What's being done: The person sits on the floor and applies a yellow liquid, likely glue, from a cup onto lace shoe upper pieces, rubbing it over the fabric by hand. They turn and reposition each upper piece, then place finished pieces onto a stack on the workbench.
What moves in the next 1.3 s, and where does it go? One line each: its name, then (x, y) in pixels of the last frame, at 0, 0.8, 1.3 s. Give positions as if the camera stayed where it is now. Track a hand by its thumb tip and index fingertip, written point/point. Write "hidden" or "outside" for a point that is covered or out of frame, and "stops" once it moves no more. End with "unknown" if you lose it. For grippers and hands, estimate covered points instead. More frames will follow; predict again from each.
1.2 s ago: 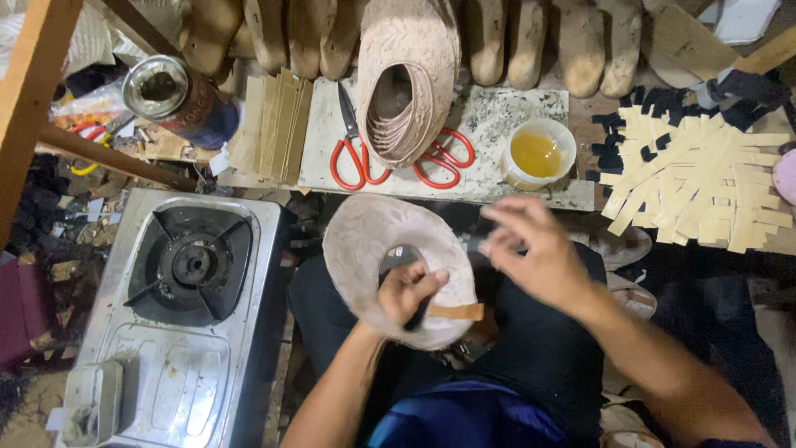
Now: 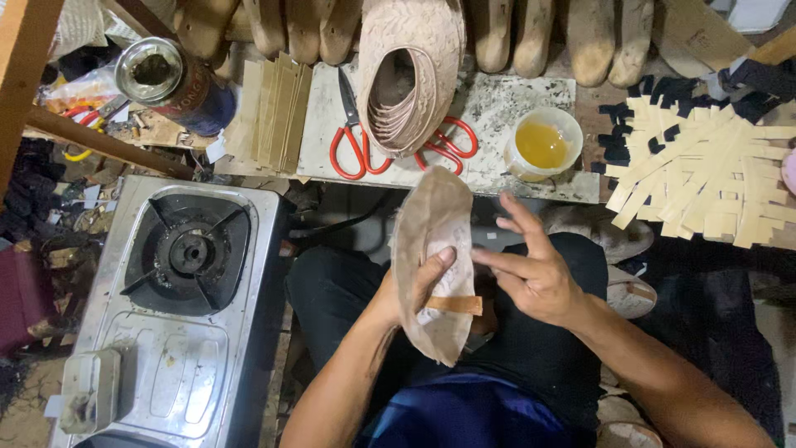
beige lace shoe upper with tan strip: (432, 264) (424, 265) (385, 256)
left hand: (447, 253)/(457, 238) (451, 255)/(468, 247) (439, 256)/(453, 261)
right hand: (496, 272)/(473, 262) (491, 278)/(470, 283) (472, 328)/(491, 272)

